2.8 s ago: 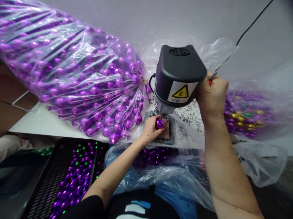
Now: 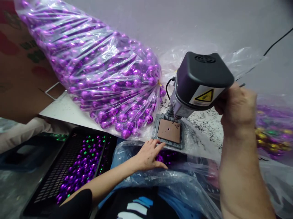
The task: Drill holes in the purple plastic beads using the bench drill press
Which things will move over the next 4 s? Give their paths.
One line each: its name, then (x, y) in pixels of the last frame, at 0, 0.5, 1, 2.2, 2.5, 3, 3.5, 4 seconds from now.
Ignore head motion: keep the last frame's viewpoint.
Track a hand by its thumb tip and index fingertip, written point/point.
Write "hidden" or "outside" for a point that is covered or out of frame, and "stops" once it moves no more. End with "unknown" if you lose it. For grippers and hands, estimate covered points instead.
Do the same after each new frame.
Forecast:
drill press lever with red grip: (235, 90) (237, 89) (236, 87) (237, 86) (237, 97) (220, 127) (212, 129) (236, 108)
shiny purple bead: (149, 120) (152, 117) (157, 125) (172, 127) stops
left hand: (166, 164)/(166, 144) (155, 122)/(153, 114) (155, 120)/(160, 119) (175, 133)/(174, 122) (173, 131)/(172, 123) stops
right hand: (220, 80)/(225, 95) (218, 77)/(221, 90) (219, 80)/(219, 89) (223, 78)/(223, 89) (224, 89)/(221, 101) (210, 115)/(205, 124) (205, 124)/(200, 125) (226, 96)/(214, 108)

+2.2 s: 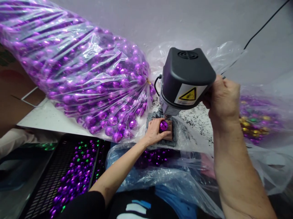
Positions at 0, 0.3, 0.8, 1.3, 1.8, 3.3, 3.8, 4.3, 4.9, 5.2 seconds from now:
drill press lever with red grip: (220, 82) (220, 93) (207, 124) (200, 126) (220, 105) (225, 88) hidden hidden (220, 91) (218, 90)
shiny purple bead: (164, 126) (163, 125) (164, 126) (164, 126) (164, 126) (155, 151) hidden hidden hidden hidden
left hand: (168, 131)/(165, 120) (166, 129)/(164, 121) (165, 129)/(163, 123) (165, 129)/(163, 123) (166, 129)/(164, 123) (161, 161)/(153, 152) (146, 139)/(148, 139) (134, 128)/(125, 119) (147, 119)/(149, 111) (149, 118)/(146, 106)
right hand: (207, 75)/(207, 86) (208, 86)/(206, 98) (197, 113)/(194, 122) (194, 121)/(189, 122) (210, 92)/(201, 105) (214, 78)/(205, 92) (212, 80)/(203, 94) unknown

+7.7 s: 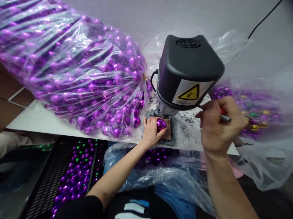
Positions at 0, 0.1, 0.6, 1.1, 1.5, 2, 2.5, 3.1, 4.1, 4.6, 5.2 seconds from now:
drill press lever with red grip: (221, 114) (213, 122) (205, 127) (198, 128) (213, 108) (230, 82) (226, 81) (225, 72) (226, 73) (210, 122) (202, 128)
shiny purple bead: (136, 122) (136, 122) (136, 122) (136, 122) (136, 122) (136, 122) (139, 116) (149, 126) (161, 123) stops
left hand: (164, 127)/(160, 120) (164, 128)/(160, 120) (165, 128)/(161, 120) (164, 128)/(160, 120) (165, 128)/(161, 119) (162, 152)/(156, 132) (142, 119)/(141, 111) (155, 130)/(150, 120) (164, 128)/(161, 120) stops
right hand: (209, 100)/(203, 112) (203, 111)/(196, 117) (197, 119)/(191, 119) (190, 124)/(188, 120) (216, 101)/(200, 106) (215, 72)/(206, 89) (213, 71)/(203, 86) (212, 64)/(204, 81) (213, 64)/(207, 84) (200, 114)/(194, 117) (195, 121)/(191, 119)

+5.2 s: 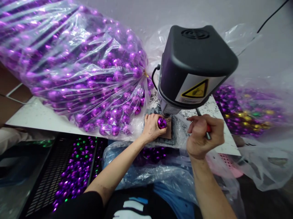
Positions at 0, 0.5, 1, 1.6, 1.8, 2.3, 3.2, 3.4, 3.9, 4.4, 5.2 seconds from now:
drill press lever with red grip: (206, 128) (196, 130) (233, 96) (230, 100) (232, 98) (232, 98) (233, 93) (233, 93) (232, 105) (210, 127) (199, 129)
shiny purple bead: (162, 123) (162, 124) (160, 131) hidden hidden hidden hidden hidden hidden hidden hidden
shiny purple bead: (137, 110) (137, 110) (137, 110) (137, 106) (144, 111) (148, 125) (157, 121) (159, 124) (162, 123) stops
left hand: (164, 127)/(162, 120) (164, 127)/(162, 120) (163, 137)/(163, 125) (138, 112)/(141, 107) (146, 117)/(145, 104) (149, 123)/(152, 119) (159, 123)/(157, 116) (162, 126)/(160, 117) (165, 126)/(162, 117) stops
right hand: (198, 121)/(194, 119) (190, 123)/(188, 121) (225, 77)/(209, 95) (224, 83)/(209, 97) (222, 83)/(209, 99) (224, 80)/(211, 98) (225, 75)/(212, 96) (226, 75)/(212, 96) (223, 90)/(209, 106) (200, 120)/(193, 117) (192, 124)/(189, 119)

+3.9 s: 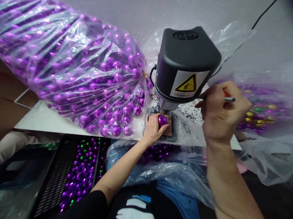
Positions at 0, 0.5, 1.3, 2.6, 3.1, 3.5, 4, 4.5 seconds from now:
drill press lever with red grip: (223, 97) (206, 121) (196, 124) (225, 88) (225, 68) (225, 67) (226, 65) (225, 65)
shiny purple bead: (137, 110) (137, 110) (137, 110) (150, 117) (154, 119) (161, 121) (156, 118) (161, 120)
left hand: (166, 124)/(162, 115) (166, 124)/(162, 116) (166, 124)/(162, 116) (154, 120)/(153, 111) (158, 122)/(155, 115) (165, 124)/(161, 115) (160, 120)/(157, 114) (164, 124)/(161, 116)
right hand: (213, 85)/(204, 100) (196, 114)/(190, 112) (189, 119)/(187, 115) (220, 72)/(203, 90) (215, 54)/(206, 77) (214, 54)/(205, 78) (217, 51)/(203, 78) (214, 53)/(206, 78)

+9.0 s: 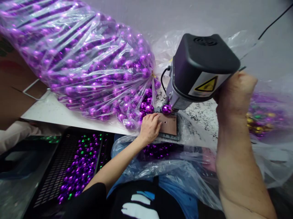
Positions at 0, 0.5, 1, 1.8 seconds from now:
shiny purple bead: (167, 109) (167, 109) (171, 111) (159, 117)
left hand: (160, 123)/(161, 117) (155, 115)/(158, 113) (175, 110)/(169, 104) (162, 115)/(159, 113)

